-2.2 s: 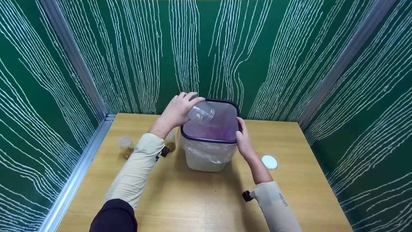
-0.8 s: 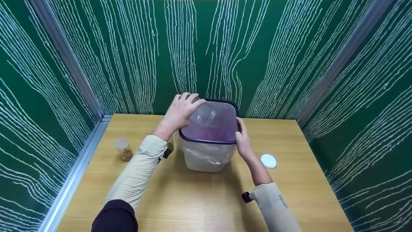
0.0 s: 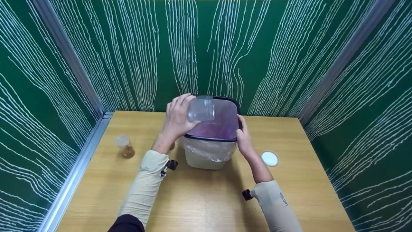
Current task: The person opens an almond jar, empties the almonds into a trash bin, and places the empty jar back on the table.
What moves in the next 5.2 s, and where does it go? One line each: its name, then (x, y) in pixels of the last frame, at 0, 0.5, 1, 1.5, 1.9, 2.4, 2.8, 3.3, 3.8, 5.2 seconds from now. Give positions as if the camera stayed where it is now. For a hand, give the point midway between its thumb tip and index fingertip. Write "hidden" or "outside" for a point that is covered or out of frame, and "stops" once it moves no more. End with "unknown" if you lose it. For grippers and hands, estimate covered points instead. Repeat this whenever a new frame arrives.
wide clear almond jar: (200, 109) (203, 119) (200, 126) (202, 125) (202, 124) (202, 125) (201, 129) (192, 136) (174, 140) (151, 150)
left hand: (206, 108) (208, 121) (207, 128) (209, 127) (208, 126) (209, 128) (208, 132) (199, 137) (185, 140) (161, 151)
right hand: (245, 120) (245, 121) (246, 117) (248, 115) (247, 115) (248, 122) (247, 128) (243, 131) (242, 132) (248, 116)

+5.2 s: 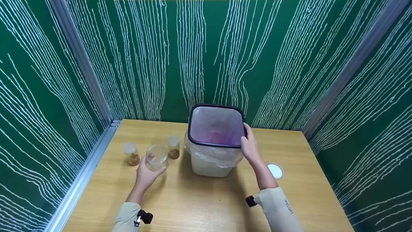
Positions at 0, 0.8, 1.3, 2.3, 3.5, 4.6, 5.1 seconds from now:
left hand: (166, 159) (165, 156) (164, 157) (162, 160) (154, 170) (140, 159) (140, 156)

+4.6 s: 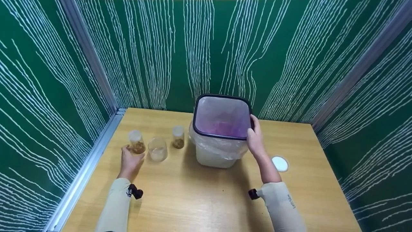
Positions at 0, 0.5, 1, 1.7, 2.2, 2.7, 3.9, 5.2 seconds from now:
narrow clear nut bottle with white cap: (136, 142) (137, 142) (136, 141) (132, 146) (131, 155) (141, 161) (172, 160) (205, 169)
left hand: (145, 148) (146, 145) (148, 144) (145, 148) (144, 156) (155, 164) (182, 163) (210, 169)
right hand: (258, 119) (259, 120) (259, 120) (259, 120) (258, 120) (258, 119) (272, 131) (244, 162)

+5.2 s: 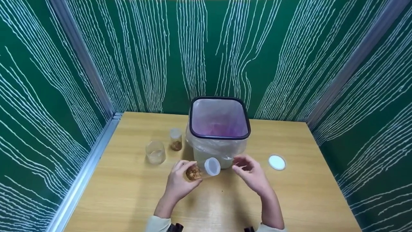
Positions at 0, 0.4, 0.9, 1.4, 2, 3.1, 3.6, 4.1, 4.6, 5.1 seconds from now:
narrow clear nut bottle with white cap: (203, 169) (210, 173) (213, 176) (214, 174) (213, 173) (211, 180) (211, 181) (211, 182) (211, 185) (214, 186)
left hand: (208, 170) (214, 174) (217, 177) (218, 176) (217, 175) (216, 182) (215, 183) (215, 183) (215, 187) (217, 186)
right hand: (242, 161) (233, 167) (231, 173) (233, 170) (230, 169) (231, 172) (228, 176) (230, 172) (229, 180) (231, 182)

